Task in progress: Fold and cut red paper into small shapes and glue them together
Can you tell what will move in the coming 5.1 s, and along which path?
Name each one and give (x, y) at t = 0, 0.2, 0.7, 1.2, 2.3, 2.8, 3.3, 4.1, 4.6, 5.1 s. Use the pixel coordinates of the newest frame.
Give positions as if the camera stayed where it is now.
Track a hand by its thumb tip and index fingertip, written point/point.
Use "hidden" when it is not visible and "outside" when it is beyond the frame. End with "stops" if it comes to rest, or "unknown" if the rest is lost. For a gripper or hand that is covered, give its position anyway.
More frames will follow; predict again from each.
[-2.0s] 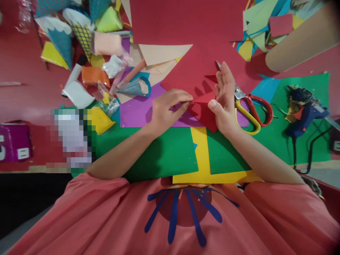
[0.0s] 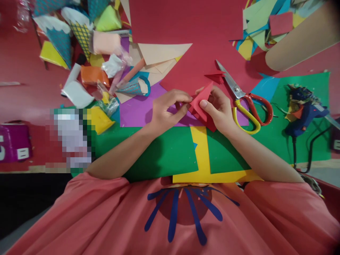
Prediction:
folded red paper piece: (201, 101) (201, 100) (200, 101) (200, 102) (198, 102) (202, 99) (193, 104) (200, 101) (195, 104) (200, 100)
left hand: (191, 104)/(191, 103) (192, 105)/(192, 104) (195, 107)/(194, 101) (194, 101)/(191, 102) (194, 101)/(191, 98) (198, 106)/(198, 101) (194, 104)/(190, 102) (192, 97)/(188, 96) (189, 97)/(187, 98) (195, 100)/(192, 97)
right hand: (200, 101)/(197, 95) (201, 100)/(198, 97) (199, 101)/(202, 96) (197, 102)/(200, 97) (196, 101)/(200, 97) (199, 100)/(202, 98) (192, 107)/(197, 104) (199, 99)/(205, 98) (194, 103)/(205, 102) (201, 98)/(205, 96)

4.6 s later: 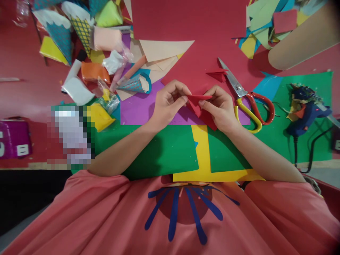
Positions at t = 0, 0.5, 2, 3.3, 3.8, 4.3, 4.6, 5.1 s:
left hand: (190, 95)/(188, 95) (196, 98)/(194, 95) (199, 103)/(193, 101) (201, 103)/(193, 109) (200, 103)/(183, 113) (194, 93)/(188, 102) (193, 93)/(184, 103) (193, 92)/(185, 102)
right hand: (196, 101)/(207, 100) (202, 96)/(206, 94) (199, 100)/(200, 94) (208, 90)/(203, 101) (194, 104)/(202, 109) (199, 98)/(203, 105) (196, 100)/(202, 107) (190, 112)/(195, 110)

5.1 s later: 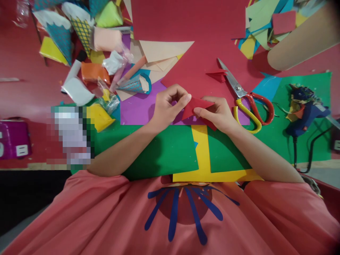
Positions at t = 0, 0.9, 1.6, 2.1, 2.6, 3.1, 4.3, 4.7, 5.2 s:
folded red paper piece: (194, 107) (194, 112) (193, 112) (194, 110) (194, 110) (193, 108) (200, 99) (201, 103) (198, 110)
left hand: (193, 92)/(185, 102) (190, 106)/(187, 110) (189, 107)/(187, 109) (191, 108)/(189, 108) (191, 110)/(184, 111) (194, 112)/(187, 110) (196, 109)/(199, 111) (194, 104)/(203, 103) (201, 105)/(190, 110)
right hand: (190, 112)/(195, 110) (194, 110)/(204, 117) (194, 112)/(204, 118) (194, 109)/(201, 116) (192, 107)/(202, 115) (194, 106)/(201, 114) (198, 99)/(202, 104) (196, 100)/(201, 107) (191, 108)/(200, 111)

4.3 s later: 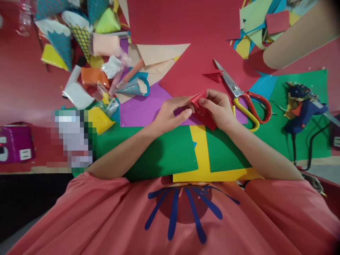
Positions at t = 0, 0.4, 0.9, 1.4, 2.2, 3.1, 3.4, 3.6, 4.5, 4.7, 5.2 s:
folded red paper piece: (197, 99) (198, 103) (195, 111) (192, 110) (188, 109) (190, 105) (190, 104) (192, 105) (196, 112) stops
left hand: (193, 110)/(196, 111) (191, 105)/(200, 104) (197, 105)/(188, 111) (196, 102)/(187, 110) (189, 95)/(182, 105) (194, 98)/(184, 109) (193, 98)/(187, 110) (198, 108)/(191, 111) (199, 112)/(194, 120) (204, 121)/(197, 126) (203, 121)/(197, 124)
right hand: (195, 99)/(199, 104) (193, 101)/(198, 108) (188, 109)/(198, 111) (190, 108)/(198, 112) (195, 102)/(194, 114) (191, 102)/(193, 108) (192, 105)/(195, 108) (194, 104)/(198, 106) (198, 102)/(201, 111) (195, 105)/(199, 117) (196, 101)/(204, 114)

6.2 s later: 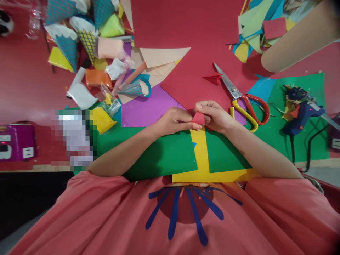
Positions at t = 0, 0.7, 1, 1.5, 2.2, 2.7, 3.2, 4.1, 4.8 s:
folded red paper piece: (198, 118) (197, 115) (197, 114) (196, 114) (197, 112) (197, 112) (194, 107) (194, 111) (193, 111)
blue hot glue gun: (302, 111) (302, 111) (302, 111) (302, 111) (302, 111) (302, 111) (302, 111) (304, 103) (289, 96)
yellow paper scrap: (289, 110) (289, 110) (289, 110) (289, 110) (289, 110) (289, 110) (289, 110) (289, 110) (264, 108)
left hand: (201, 129)/(197, 131) (201, 123)/(184, 131) (201, 122)/(185, 131) (201, 122)/(184, 130) (201, 121)/(186, 129) (202, 119)/(187, 128) (197, 106)/(183, 123) (197, 109)/(197, 110) (197, 111)/(195, 111)
right hand: (196, 104)/(205, 116) (197, 101)/(203, 113) (195, 99)/(203, 112) (195, 98)/(202, 112) (193, 96)/(202, 112) (195, 95)/(203, 113) (196, 108)/(193, 106) (289, 118)/(290, 114) unknown

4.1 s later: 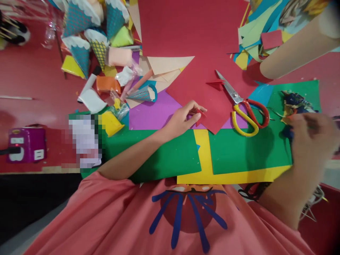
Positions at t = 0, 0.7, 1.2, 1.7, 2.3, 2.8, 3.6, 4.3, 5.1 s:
folded red paper piece: (198, 115) (197, 115) (190, 107) (208, 128) (202, 120) (201, 121) (206, 131) (206, 129) (202, 123)
blue hot glue gun: (300, 108) (286, 102) (274, 97) (221, 105) (241, 97) (234, 104) (325, 124) (303, 92) (311, 104)
yellow paper scrap: (288, 113) (264, 113) (244, 113) (212, 116) (205, 113) (204, 111) (289, 106) hidden (281, 103)
left hand: (201, 114)/(200, 114) (200, 115)/(199, 116) (198, 99)/(187, 101) (210, 126)/(205, 125) (205, 116)/(197, 115) (201, 117)/(196, 116) (210, 128)/(203, 127) (209, 126)/(203, 126) (206, 118)/(198, 120)

